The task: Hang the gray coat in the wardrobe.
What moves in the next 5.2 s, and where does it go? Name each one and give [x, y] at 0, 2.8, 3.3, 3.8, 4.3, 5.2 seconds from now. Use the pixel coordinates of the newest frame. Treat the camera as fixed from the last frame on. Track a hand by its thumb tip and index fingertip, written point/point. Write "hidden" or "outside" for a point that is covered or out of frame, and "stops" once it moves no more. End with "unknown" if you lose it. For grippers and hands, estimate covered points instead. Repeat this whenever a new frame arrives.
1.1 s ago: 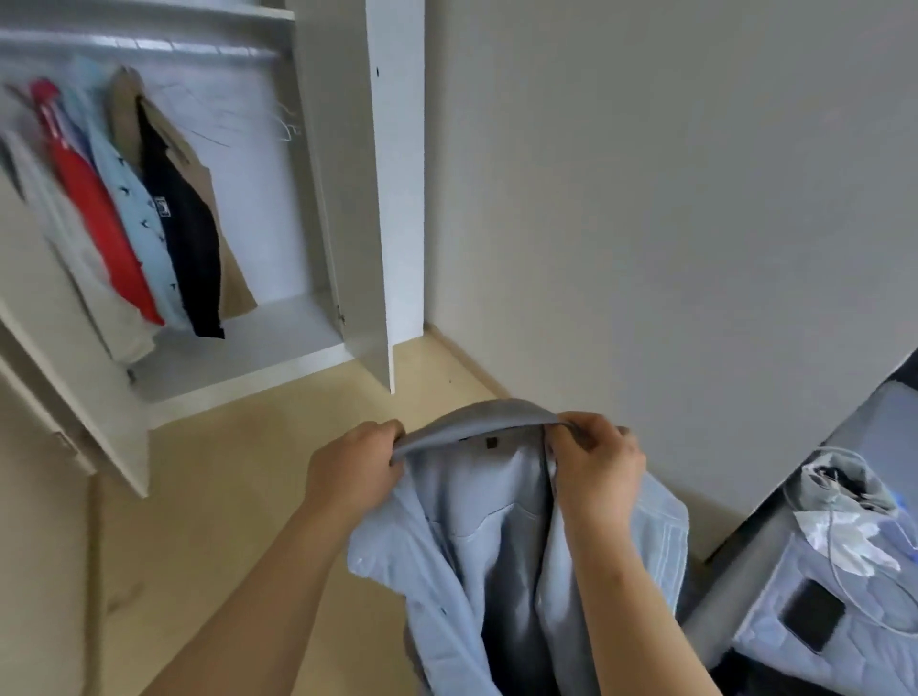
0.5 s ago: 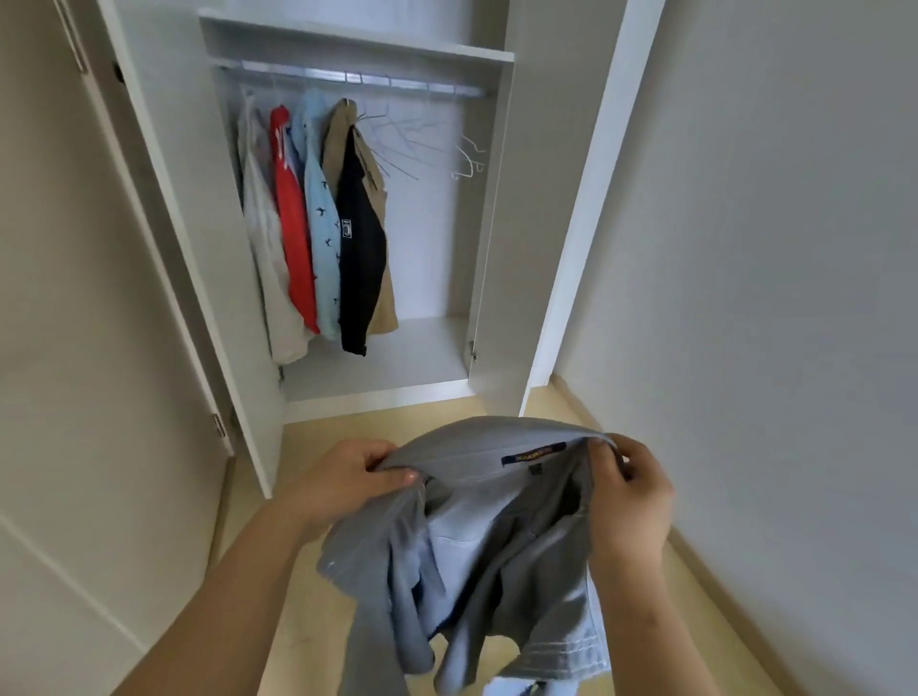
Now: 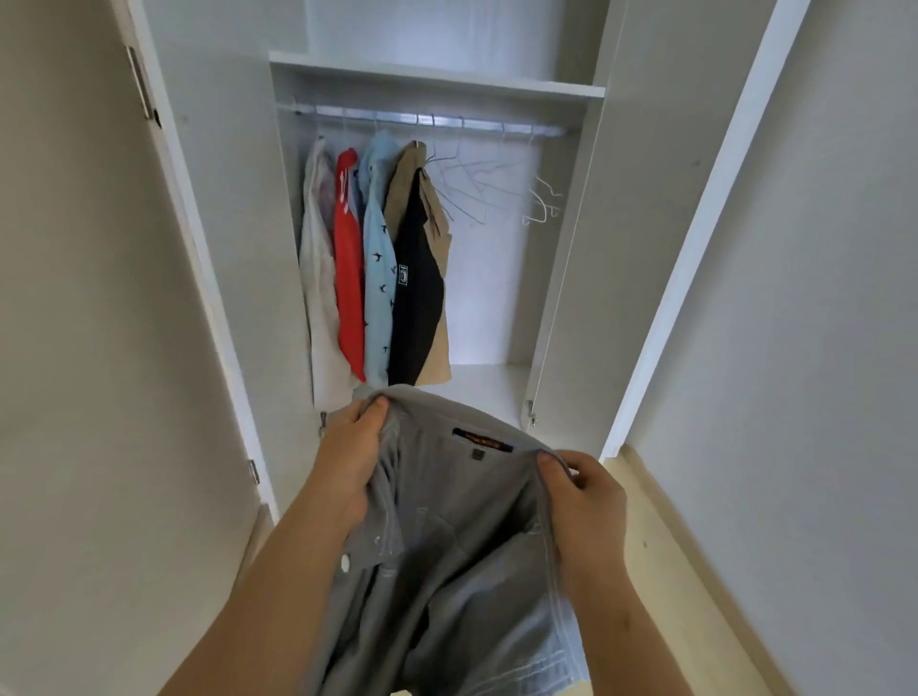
gray button-up coat: [452, 552] hidden hidden [438, 215] [437, 233] [448, 267]
white wire hanger: hidden [481, 169] [478, 167] [454, 157] [456, 177] [447, 242]
right hand: [548, 451]/[537, 451] [496, 184]/[489, 189] [491, 181]/[483, 185] [467, 174]/[462, 173] [480, 204]/[476, 215] [519, 269]/[524, 272]

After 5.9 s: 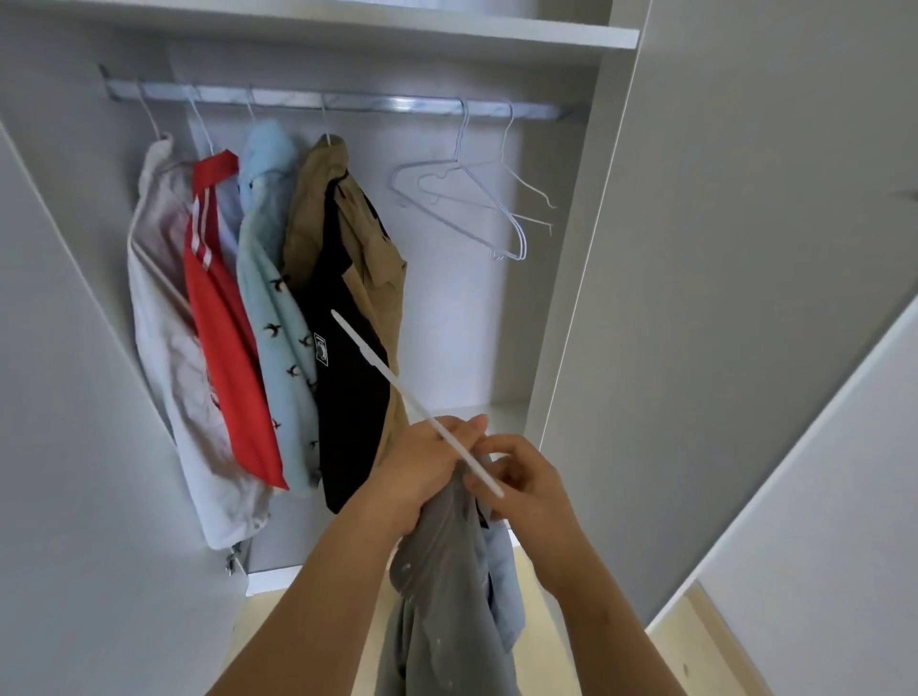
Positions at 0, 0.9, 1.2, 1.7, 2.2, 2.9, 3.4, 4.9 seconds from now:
gray button-up coat: [452, 588] [381, 527] [370, 533] [390, 528] [445, 541] [456, 544] [461, 518] [452, 531]
white wire hanger: [416, 406] [554, 489] [526, 498] [516, 491] [529, 485] [547, 486] [560, 501] [550, 422]
left hand: [484, 413]/[490, 444] [364, 348]/[373, 349] [378, 343]/[388, 345] [385, 355]/[399, 356] [476, 413]/[488, 400] [525, 445]/[536, 431] [378, 391]/[413, 349] [512, 396]/[521, 368]
right hand: [460, 470]/[464, 453] [600, 474]/[609, 499] [572, 474]/[593, 494] [572, 473]/[588, 504] [555, 441]/[543, 462] [562, 443]/[540, 448] [570, 427]/[569, 472] [599, 407]/[604, 402]

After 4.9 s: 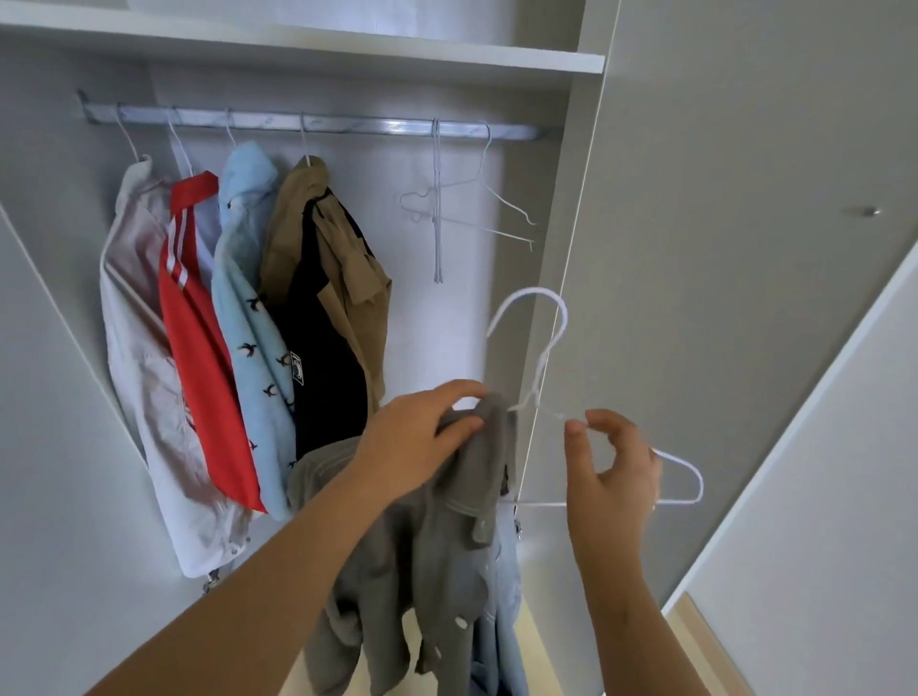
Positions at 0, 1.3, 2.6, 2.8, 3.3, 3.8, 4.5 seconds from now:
gray button-up coat: [423, 552] [366, 538] [373, 572] [404, 553] [423, 543] [424, 546] [431, 559]
white wire hanger: [524, 438] [358, 388] [423, 444] [424, 408] [441, 441] [449, 430] [444, 464]
left hand: [484, 412]/[494, 384] [269, 348]/[294, 344] [365, 423]/[363, 422] [378, 422]/[372, 411] [400, 425]/[396, 419] [362, 420]/[380, 432] [404, 427]/[393, 452]
right hand: [572, 422]/[577, 416] [475, 479]/[480, 506] [466, 453]/[474, 483] [421, 480]/[446, 501] [487, 439]/[483, 437] [489, 437]/[493, 421] [501, 445]/[488, 474]

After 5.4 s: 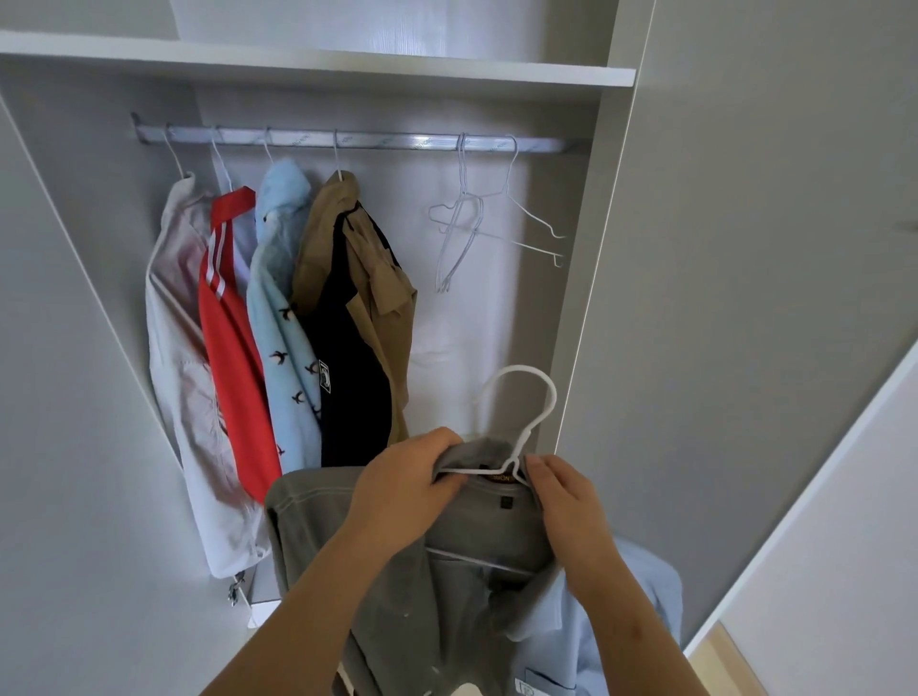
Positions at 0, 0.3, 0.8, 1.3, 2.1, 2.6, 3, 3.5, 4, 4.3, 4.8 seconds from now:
gray button-up coat: [466, 581] [462, 578] [462, 586] [473, 568] [448, 448] [382, 326] [382, 273] [384, 239] [379, 252] [376, 250] [360, 285]
white wire hanger: [502, 478] [488, 470] [485, 465] [510, 454] [444, 349] [395, 262] [402, 208] [388, 167] [386, 177] stops
left hand: [467, 464]/[466, 451] [455, 455]/[459, 458] [453, 455]/[453, 463] [456, 443]/[439, 403] [375, 383]/[382, 373] [352, 277]/[355, 270] [353, 239]/[355, 230] [348, 240]/[359, 226] [347, 246]/[347, 216] [349, 262]/[349, 228] [335, 313]/[336, 297]
right hand: [530, 453]/[512, 480] [558, 458]/[540, 489] [546, 453]/[536, 501] [577, 498]/[573, 538] [469, 418]/[452, 432] [416, 318]/[402, 321] [414, 259]/[402, 260] [402, 213]/[393, 215] [392, 238]/[394, 238] [383, 267]/[385, 266] [373, 314]/[387, 302]

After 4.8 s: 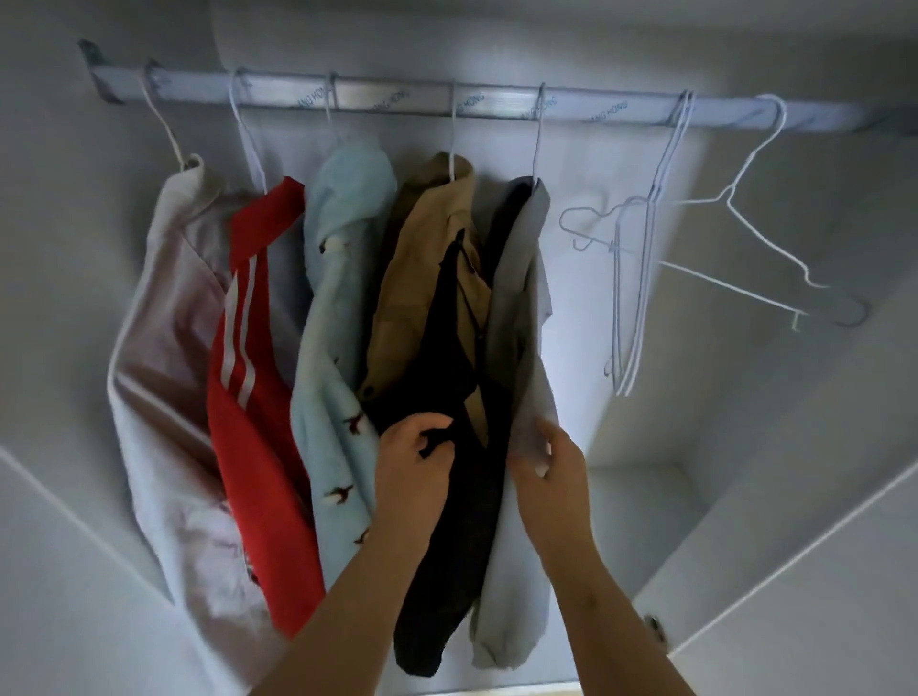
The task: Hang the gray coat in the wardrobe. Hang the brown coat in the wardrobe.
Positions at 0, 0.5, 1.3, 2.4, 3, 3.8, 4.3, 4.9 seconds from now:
gray button-up coat: [512, 416] [570, 509] [570, 509] hidden hidden hidden hidden hidden
left hand: [447, 442]/[456, 421] outside unknown
right hand: [515, 448]/[532, 414] outside unknown

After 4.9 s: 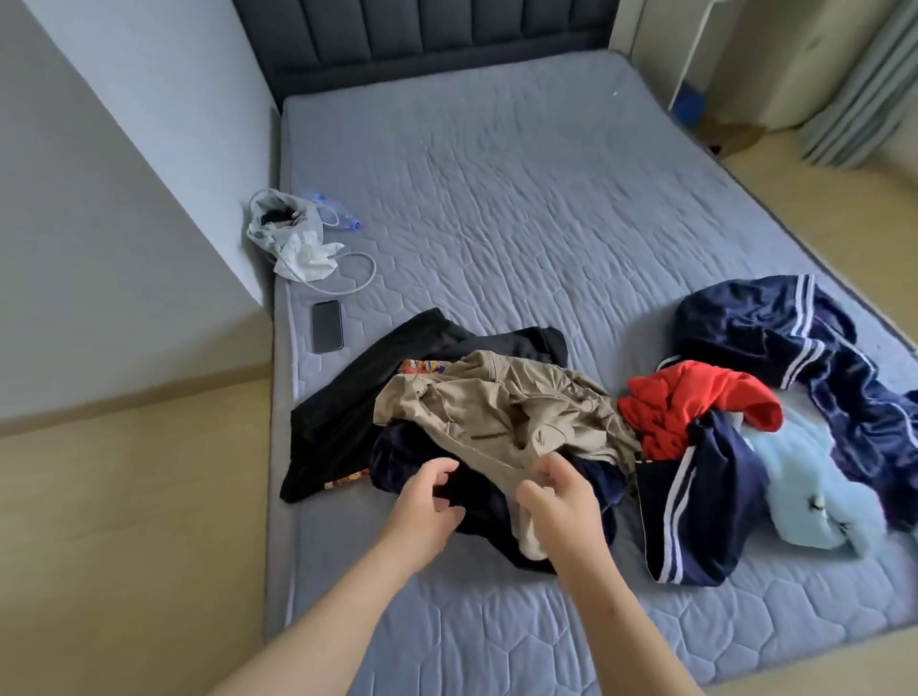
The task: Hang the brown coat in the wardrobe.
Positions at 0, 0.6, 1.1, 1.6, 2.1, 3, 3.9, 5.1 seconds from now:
light brown coat: [502, 416] [437, 461] [410, 403] [464, 381] [357, 324] [372, 445] [395, 448] [369, 453]
left hand: [459, 506]/[462, 468] [325, 404]/[346, 414] [206, 336]/[219, 329] [331, 370]/[357, 374] unknown
right hand: [519, 492]/[528, 494] [403, 475]/[419, 436] [388, 421]/[349, 408] [457, 297]/[447, 266] outside [192, 438]/[217, 375] [437, 302]/[393, 329] [251, 510]/[309, 443]

